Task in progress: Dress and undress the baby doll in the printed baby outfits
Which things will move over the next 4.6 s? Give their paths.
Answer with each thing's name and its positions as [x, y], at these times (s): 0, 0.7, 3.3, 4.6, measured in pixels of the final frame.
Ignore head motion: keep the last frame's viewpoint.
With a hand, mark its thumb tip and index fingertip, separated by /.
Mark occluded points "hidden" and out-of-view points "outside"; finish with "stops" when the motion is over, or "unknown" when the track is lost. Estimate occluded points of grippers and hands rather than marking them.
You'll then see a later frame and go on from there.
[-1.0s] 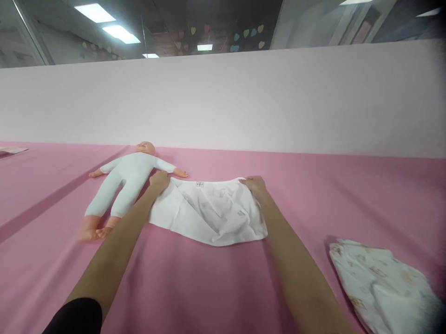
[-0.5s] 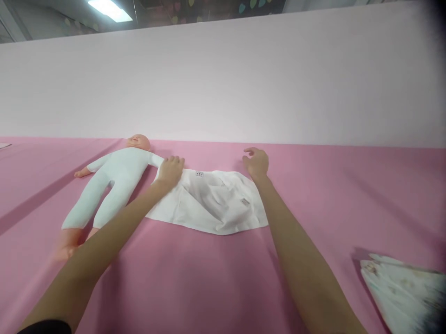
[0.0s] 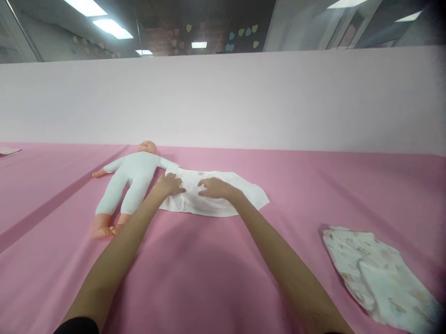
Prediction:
baby doll: [139, 169] [137, 169] [209, 188] [209, 188]
left hand: [185, 188]/[181, 183] [134, 168]/[122, 164] [196, 213]/[204, 191] [179, 184]/[179, 175]
right hand: [200, 194]/[198, 188] [194, 217]/[193, 207] [217, 181]/[218, 183] [182, 163]/[180, 149]

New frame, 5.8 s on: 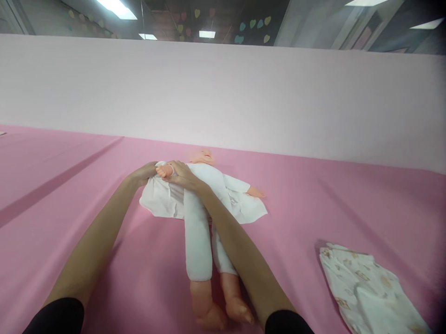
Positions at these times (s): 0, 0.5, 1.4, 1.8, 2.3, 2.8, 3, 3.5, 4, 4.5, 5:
white printed baby shirt: [202, 199] [200, 199] [201, 202] [202, 198] [204, 198] [201, 190] [200, 191] [205, 191] [205, 191] [207, 189] [199, 194]
left hand: [168, 175]/[167, 171] [168, 164]/[168, 151] [166, 179]/[172, 164] [168, 171]/[175, 159] [181, 174]/[178, 162] [201, 166]/[203, 158] [204, 167]/[209, 160] [198, 172]/[207, 163] [235, 172]/[240, 163] [238, 190]/[242, 175] [232, 169]/[233, 162]
right hand: [162, 178]/[164, 169] [166, 174]/[171, 170] [165, 180]/[167, 172] [205, 159]/[206, 158] [215, 165]/[218, 178] [214, 165]/[219, 177] [212, 165]/[217, 176] [231, 156]/[230, 159] [245, 174]/[246, 178] [246, 179]/[242, 172] [219, 179]/[219, 172]

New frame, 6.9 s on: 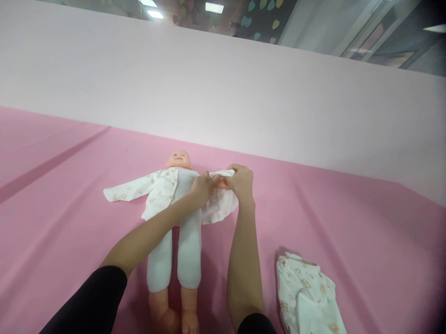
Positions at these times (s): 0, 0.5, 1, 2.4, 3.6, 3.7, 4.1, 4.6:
right hand: [231, 179]/[225, 175] [234, 176]/[229, 172] [232, 177]/[229, 174] [216, 180]/[213, 176] [221, 193]/[227, 192] [222, 193]/[227, 192] [217, 189]/[224, 191] [216, 184]/[214, 187]

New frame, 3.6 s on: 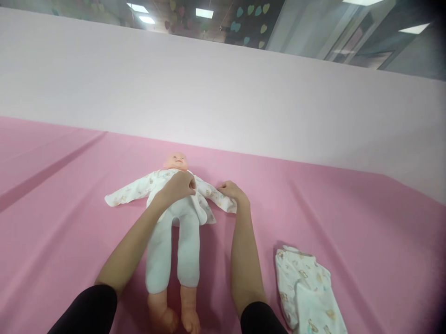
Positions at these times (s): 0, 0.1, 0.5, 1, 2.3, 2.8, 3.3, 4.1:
left hand: [193, 192]/[192, 191] [189, 191]/[193, 183] [194, 187]/[198, 187] [184, 189]/[196, 181] [168, 187]/[169, 181] [160, 199]/[165, 193] [163, 284]/[149, 244] [151, 301]/[163, 277]
right hand: [220, 193]/[226, 192] [220, 193]/[226, 191] [216, 189]/[223, 191] [215, 184]/[212, 188] [177, 178]/[178, 179] [166, 190]/[173, 178] [180, 272]/[190, 243] [180, 307]/[177, 285]

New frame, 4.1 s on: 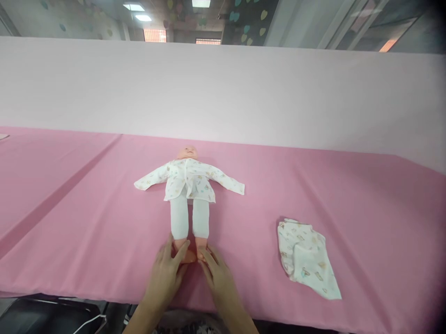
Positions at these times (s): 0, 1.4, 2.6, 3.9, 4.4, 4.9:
white printed baby pants: [306, 256] [306, 256] [306, 256] hidden [194, 181] [192, 198]
left hand: [180, 260]/[188, 243] [187, 249]/[174, 229] [173, 186]/[176, 186] [160, 199]/[154, 192] [148, 191]/[140, 185] [179, 196]/[171, 172]
right hand: [204, 260]/[198, 249] [200, 251]/[194, 243] [194, 190]/[190, 185] unknown

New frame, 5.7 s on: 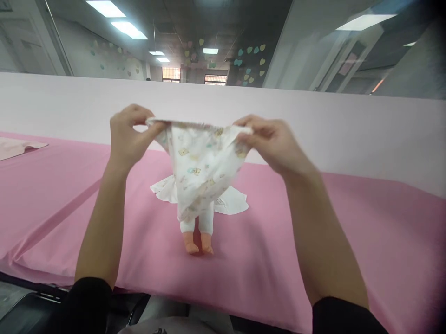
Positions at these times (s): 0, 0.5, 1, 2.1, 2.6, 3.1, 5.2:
white printed baby pants: [201, 163] [228, 195] [217, 244] [211, 270] [206, 263] [210, 256] [214, 250]
left hand: [165, 123]/[162, 127] [207, 140]/[212, 153] [185, 260]/[200, 263] [190, 266]/[197, 266] [192, 242]/[188, 249] [196, 239]/[199, 242] [204, 263]/[201, 234]
right hand: [230, 136]/[238, 145] [222, 111]/[241, 130] unknown

